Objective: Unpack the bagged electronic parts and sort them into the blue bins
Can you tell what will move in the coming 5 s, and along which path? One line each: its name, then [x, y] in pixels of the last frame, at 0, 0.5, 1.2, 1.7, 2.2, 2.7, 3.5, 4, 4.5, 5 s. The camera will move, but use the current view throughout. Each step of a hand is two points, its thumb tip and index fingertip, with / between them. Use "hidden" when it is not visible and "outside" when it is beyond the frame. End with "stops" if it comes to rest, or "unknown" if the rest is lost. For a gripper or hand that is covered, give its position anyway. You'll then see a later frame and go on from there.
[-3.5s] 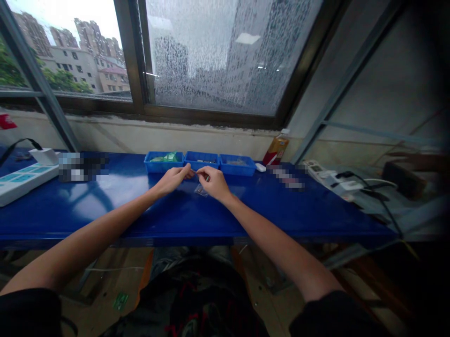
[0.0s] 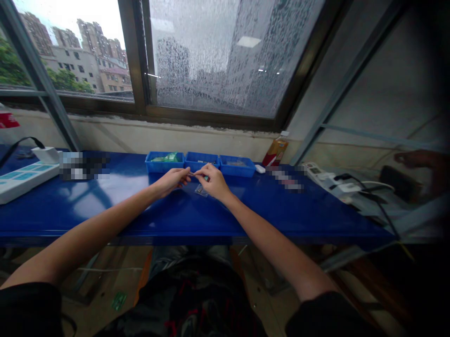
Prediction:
small clear plastic parts bag: [193, 175] [200, 174] [196, 171] [244, 139] hidden hidden hidden hidden hidden hidden
small clear plastic parts bag: [201, 190] [201, 190] [201, 190] [205, 191] [197, 179] [193, 169] [187, 169] [195, 167] [191, 167] [196, 172]
left hand: [192, 168]/[193, 177] [195, 177]/[198, 174] [193, 172]/[193, 173] [204, 193]/[202, 186] [196, 181]/[198, 179] [189, 169]/[195, 169] [186, 168]/[186, 163] [192, 168]/[194, 172] [188, 167]/[187, 167] [195, 175]/[196, 176]
right hand: [197, 175]/[193, 176] [201, 168]/[201, 176] [199, 171]/[197, 174] [246, 147]/[244, 142] [205, 169]/[204, 173] [195, 169]/[194, 162] [190, 170]/[190, 173] [196, 165]/[193, 168] stops

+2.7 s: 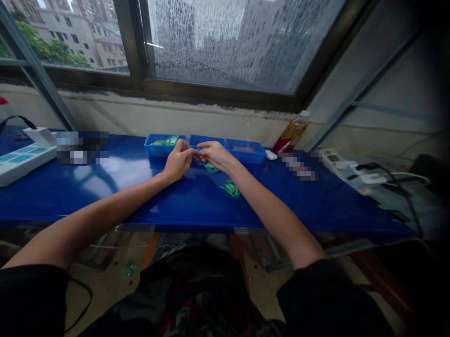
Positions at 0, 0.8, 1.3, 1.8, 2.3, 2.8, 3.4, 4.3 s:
left hand: [191, 154]/[198, 154] [188, 152]/[188, 147] [195, 152]/[197, 157] [190, 152]/[189, 151] [198, 161]/[199, 162] [189, 152]/[188, 152] [192, 147]/[195, 159] [192, 148]/[192, 156]
right hand: [199, 154]/[198, 147] [193, 155]/[193, 158] [199, 149]/[196, 152] [199, 151]/[194, 157] [199, 151]/[196, 155] [196, 153]/[193, 159] [196, 155]/[192, 155] [200, 158]/[189, 155]

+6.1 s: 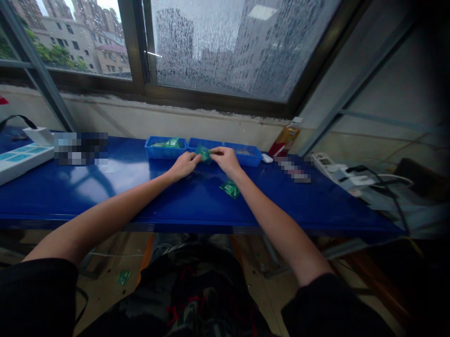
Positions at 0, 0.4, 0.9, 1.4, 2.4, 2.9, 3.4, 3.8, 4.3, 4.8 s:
small green plastic parts bag: [203, 154] [198, 150] [207, 153] [199, 153] [206, 153] [255, 116] [246, 139] [241, 152] stops
small green plastic parts bag: [230, 189] [230, 189] [230, 189] [230, 189] [230, 189] [230, 189] [226, 186] [210, 172] [206, 173] [208, 168]
left hand: [201, 157]/[201, 163] [199, 154]/[198, 154] [199, 155]/[203, 157] [196, 150]/[197, 151] [199, 157]/[203, 152] [211, 164]/[211, 168] [223, 184]/[220, 184] [206, 173]/[207, 171] [202, 231]/[208, 222] [260, 310]/[276, 287]
right hand: [209, 156]/[207, 153] [206, 153]/[203, 156] [210, 150]/[208, 150] [201, 149]/[200, 157] [208, 147]/[205, 157] [259, 126]/[251, 121] [238, 148]/[234, 144] [214, 168]/[216, 158] [207, 169]/[212, 171] [209, 166]/[210, 165]

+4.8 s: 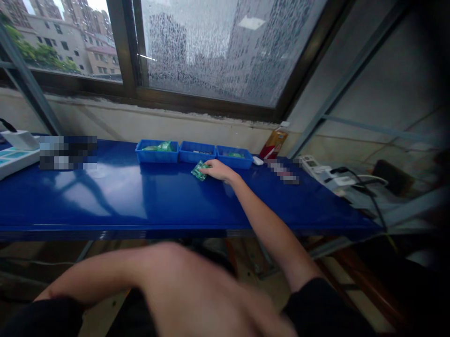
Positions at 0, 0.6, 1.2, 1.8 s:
small green plastic parts bag: [234, 154] [232, 154] [177, 131] [172, 137]
small green plastic parts bag: [200, 171] [201, 181] [197, 156] [197, 147]
left hand: [249, 313]/[265, 288] [201, 181]/[200, 165] [196, 158]/[199, 162] [188, 155]/[193, 155]
right hand: [202, 169]/[203, 168] [230, 148]/[234, 150] [180, 122]/[186, 133] [202, 151]/[203, 152]

